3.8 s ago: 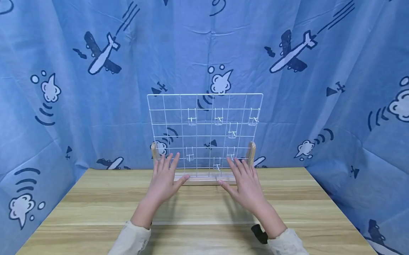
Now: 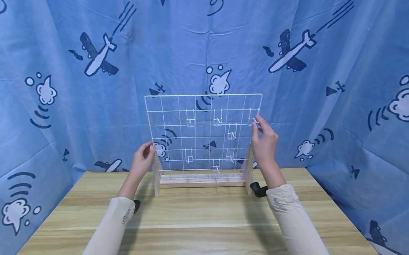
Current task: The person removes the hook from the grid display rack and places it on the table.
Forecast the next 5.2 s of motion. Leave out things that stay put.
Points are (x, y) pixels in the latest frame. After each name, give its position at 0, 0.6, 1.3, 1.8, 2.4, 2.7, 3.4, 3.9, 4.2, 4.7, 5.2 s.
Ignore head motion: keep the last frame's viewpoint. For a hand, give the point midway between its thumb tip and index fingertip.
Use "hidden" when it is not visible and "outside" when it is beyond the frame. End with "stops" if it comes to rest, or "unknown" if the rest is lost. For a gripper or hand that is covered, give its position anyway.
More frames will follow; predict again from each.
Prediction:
white wire hook: (253, 119) (253, 119) (251, 116) (253, 112) (256, 116) (257, 121) (253, 135) (248, 147) (246, 155) (241, 165) (240, 174)
right hand: (261, 119) (260, 119) (260, 116) (262, 114) (266, 117) (268, 122) (265, 138) (261, 150) (259, 159) (254, 168) (252, 178)

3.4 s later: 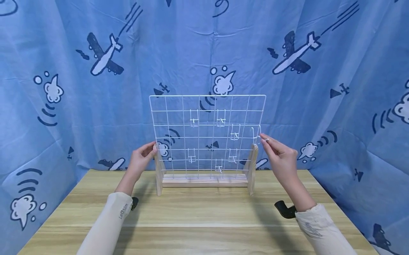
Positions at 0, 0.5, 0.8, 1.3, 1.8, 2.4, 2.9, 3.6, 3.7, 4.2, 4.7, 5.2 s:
white wire hook: (257, 136) (252, 148) (249, 156) (244, 165) (243, 174) (242, 182) (240, 191) (238, 196) stops
right hand: (268, 139) (264, 151) (262, 160) (257, 169) (255, 179) (253, 188) (250, 194) (248, 199) stops

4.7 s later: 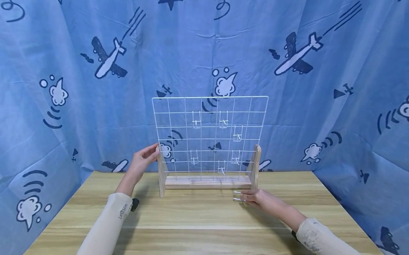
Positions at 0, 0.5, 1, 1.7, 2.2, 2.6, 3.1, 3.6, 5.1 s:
right hand: (250, 199) (249, 202) (248, 209) (248, 212) (248, 211) (246, 197) (242, 185) (246, 174) (243, 161)

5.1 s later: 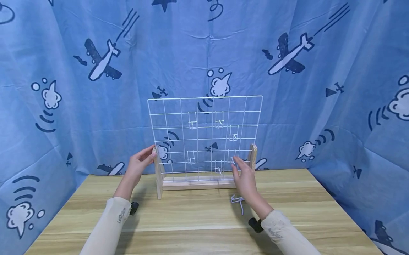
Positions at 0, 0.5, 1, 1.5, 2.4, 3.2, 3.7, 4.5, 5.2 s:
white wire hook: (232, 159) (232, 159) (232, 158) (232, 157) (234, 155) (233, 159) (229, 164) (226, 171) (222, 177)
right hand: (239, 160) (238, 160) (238, 159) (239, 158) (241, 157) (239, 161) (238, 167) (235, 174) (231, 182)

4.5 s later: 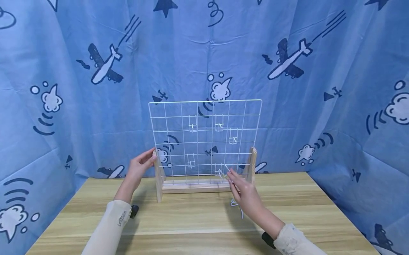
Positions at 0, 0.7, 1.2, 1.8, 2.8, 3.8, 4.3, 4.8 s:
white wire hook: (226, 174) (222, 180) (220, 185) (217, 188) (218, 196) (218, 200) (219, 202) (219, 202)
right hand: (235, 177) (231, 184) (228, 189) (226, 192) (228, 198) (227, 202) (227, 208) (228, 211)

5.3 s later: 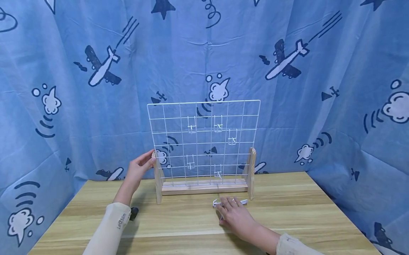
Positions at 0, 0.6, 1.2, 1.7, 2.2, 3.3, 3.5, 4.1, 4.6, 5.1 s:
right hand: (225, 213) (227, 207) (226, 196) (228, 180) (234, 164) (242, 142) stops

